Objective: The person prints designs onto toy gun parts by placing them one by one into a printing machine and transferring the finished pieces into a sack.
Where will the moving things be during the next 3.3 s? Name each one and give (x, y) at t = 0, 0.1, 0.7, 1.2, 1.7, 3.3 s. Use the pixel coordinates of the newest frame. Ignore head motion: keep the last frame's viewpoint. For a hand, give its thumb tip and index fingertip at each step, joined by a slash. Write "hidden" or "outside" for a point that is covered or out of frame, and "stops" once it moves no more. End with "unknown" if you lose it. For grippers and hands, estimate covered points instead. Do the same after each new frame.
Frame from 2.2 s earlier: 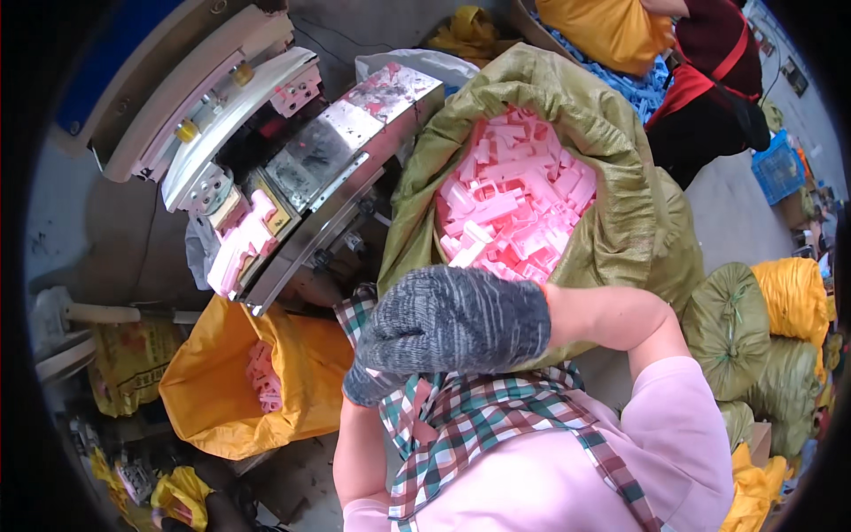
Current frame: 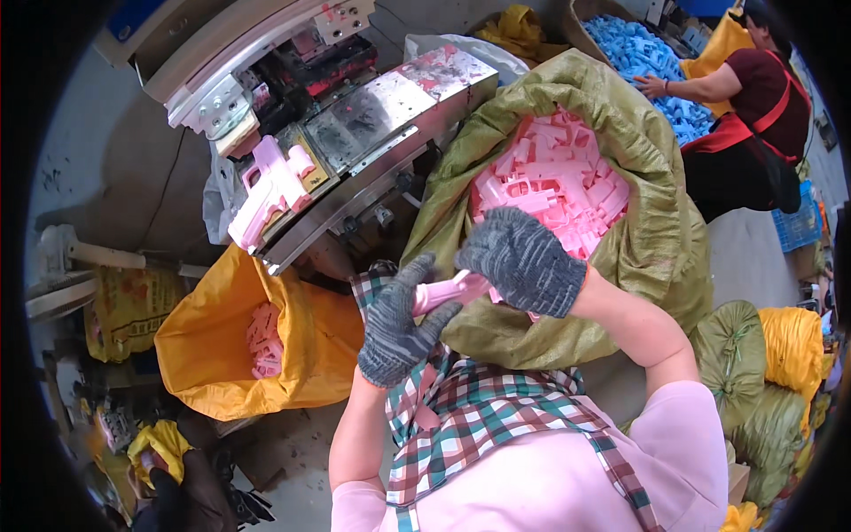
pink toy gun: (270, 189) (270, 189) (270, 189) (210, 284) hidden hidden
pink toy gun: (452, 290) (439, 262) (425, 253) (295, 204) (261, 195) (261, 195)
pink toy gun: hidden (513, 291) (513, 291) (513, 291) (513, 291) (446, 274)
left hand: (448, 307)/(422, 263) (425, 296)/(405, 269) (256, 228)/(217, 213) (235, 322)/(198, 314) (404, 311)/(401, 285) (442, 320)/(415, 259)
right hand: (491, 265)/(471, 247) (484, 240)/(469, 205) (492, 275)/(469, 214) (357, 207)/(328, 155) (442, 207)/(430, 176) (487, 303)/(465, 280)

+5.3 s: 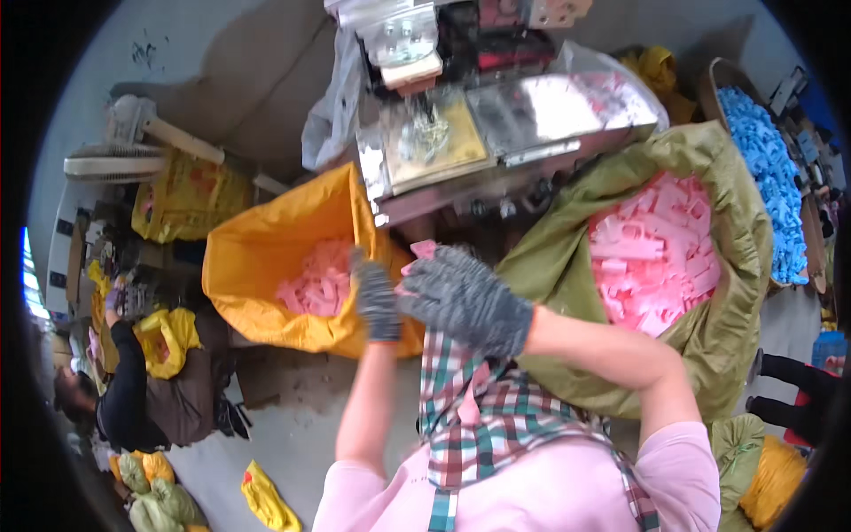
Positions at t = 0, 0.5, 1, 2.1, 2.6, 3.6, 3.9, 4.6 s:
pink toy gun: (625, 245) (625, 245) (618, 239) (487, 236) (398, 153) (402, 146) stops
left hand: (389, 278)/(375, 258) (513, 325)/(503, 318) (506, 327)/(496, 316) (435, 279)/(404, 246) (438, 314)/(420, 287) (490, 299)/(495, 262) (495, 308)/(474, 269) (476, 225)/(461, 175)
right hand: (442, 311)/(410, 292) (571, 294)/(564, 280) (624, 254)/(608, 217) (538, 261)/(522, 209) (474, 168)/(455, 142) (629, 334)/(638, 300) (652, 285)/(649, 251) (594, 257)/(597, 212)

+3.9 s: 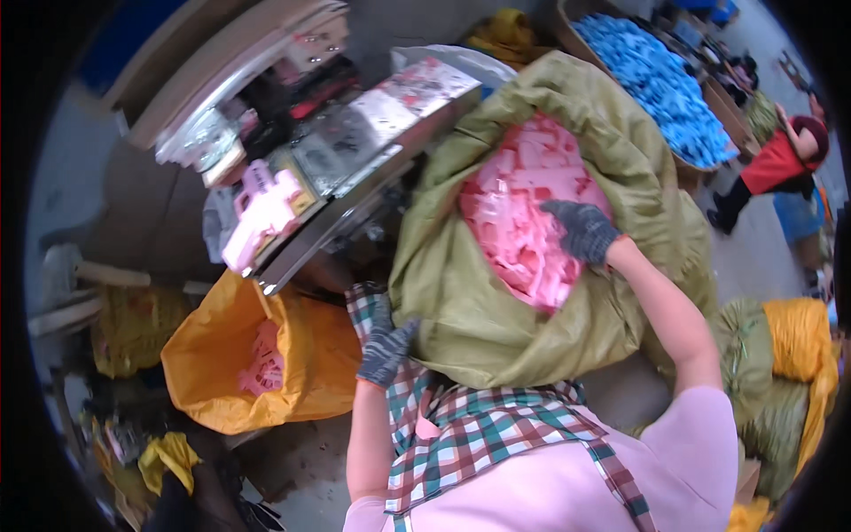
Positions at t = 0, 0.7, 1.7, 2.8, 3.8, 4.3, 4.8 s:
pink toy gun: hidden (398, 211) (271, 213) (308, 259) hidden hidden hidden
pink toy gun: hidden hidden hidden (345, 189) (263, 223) stops
pink toy gun: hidden hidden hidden hidden hidden (479, 211) (407, 303)
left hand: (416, 317)/(386, 290) (342, 253)/(305, 219) (259, 344)/(227, 323) (295, 305)/(257, 271) (343, 371)/(324, 345) (380, 365)/(341, 328) (400, 343)/(374, 301)
right hand: (564, 235)/(548, 205) (446, 238)/(422, 198) (456, 178)/(447, 164) (411, 190)/(389, 146) (537, 209)/(536, 167) (536, 198)/(526, 179) (437, 333)/(414, 307)

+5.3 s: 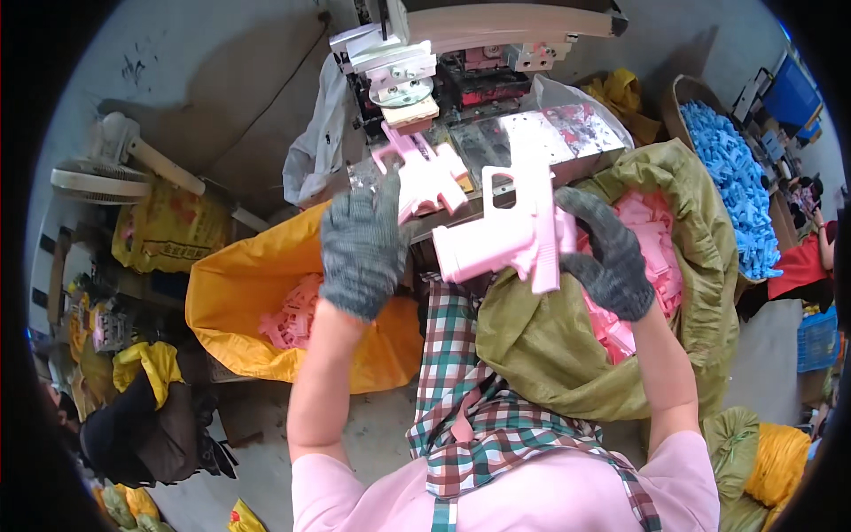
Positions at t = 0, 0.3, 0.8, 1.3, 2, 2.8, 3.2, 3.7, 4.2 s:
pink toy gun: (420, 177) (333, 277) hidden hidden hidden hidden hidden hidden hidden
pink toy gun: (516, 223) (413, 180) (401, 177) (401, 177) (401, 177) (412, 169) (304, 231) hidden hidden
pink toy gun: hidden hidden hidden (638, 241) (584, 333) (517, 210) (424, 183) (399, 172) (399, 172)
left hand: (403, 228)/(391, 176) (335, 325)/(303, 294) (365, 336)/(357, 303) (444, 357)/(446, 326) (568, 311)/(569, 311) (389, 211)/(376, 166) (311, 273)/(283, 246) (368, 333)/(362, 307) (491, 358)/(493, 326)
right hand: (555, 259)/(560, 202) (465, 187)/(448, 157) (620, 258)/(615, 232) (645, 297)/(638, 270) (618, 343)/(618, 308) (567, 254)/(568, 202) (474, 190)/(464, 164) (582, 299)/(570, 278) (576, 302)/(569, 279)

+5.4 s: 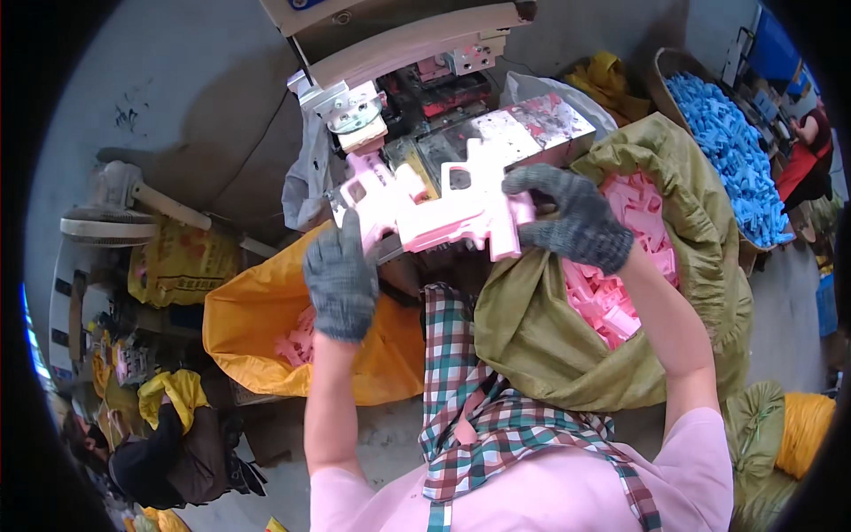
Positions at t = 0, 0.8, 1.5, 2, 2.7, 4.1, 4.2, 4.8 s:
pink toy gun: (472, 206) (382, 192) (382, 192) (382, 192) (382, 192) (393, 187) (392, 187) hidden
pink toy gun: hidden hidden hidden hidden hidden (511, 249) (504, 245) (382, 190)
small pink plastic part: hidden hidden (585, 243) (505, 271) hidden hidden hidden hidden
left hand: (368, 250)/(344, 212) (396, 343)/(387, 312) (501, 356)/(499, 320) (526, 326)/(516, 295) (496, 341)/(493, 326) (385, 224)/(358, 187) (381, 224)/(356, 187) (319, 355)/(288, 337)
right hand: (519, 237)/(510, 187) (582, 235)/(582, 218) (592, 261)/(600, 238) (561, 271)/(556, 252) (610, 240)/(605, 216) (556, 276)/(547, 215) (551, 274)/(542, 214) (460, 222)/(446, 197)

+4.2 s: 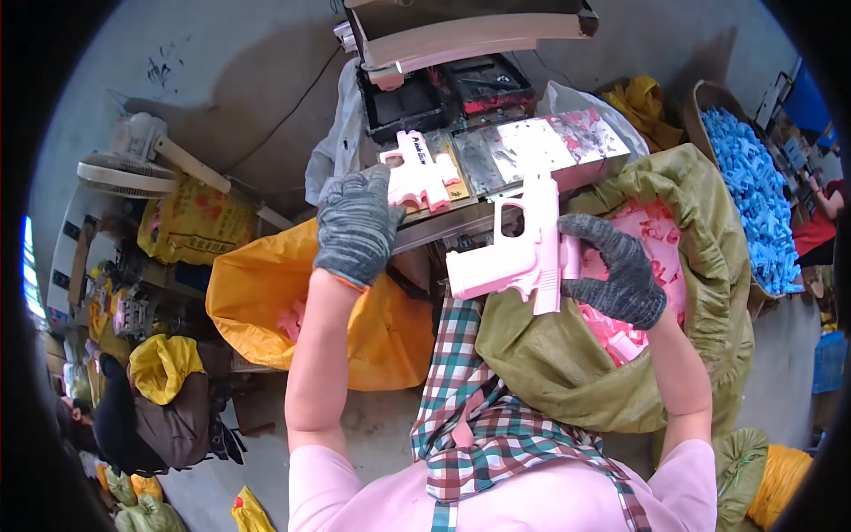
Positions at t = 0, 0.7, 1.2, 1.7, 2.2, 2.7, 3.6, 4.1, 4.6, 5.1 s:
pink toy gun: (523, 250) (408, 178) stops
green woven sack of pink parts: (625, 293) (625, 293) (624, 309) (625, 293) (613, 311) (632, 330) (620, 325) stops
left hand: (402, 212)/(381, 173) (320, 335)/(291, 312) (508, 354)/(487, 318) (551, 295)/(556, 290) (500, 342)/(504, 331) (673, 267)/(689, 247) (697, 268)/(719, 253) (678, 254)/(673, 237) (713, 308)/(712, 299) (725, 333)/(753, 306)
right hand: (563, 285)/(563, 225) (481, 222)/(471, 195) (598, 352)/(599, 326) (586, 364)/(593, 336) (699, 291)/(696, 273) (760, 334)/(756, 299) (704, 277)/(694, 271) (709, 318)/(713, 290) (727, 317)/(729, 305) (723, 349)/(728, 331)

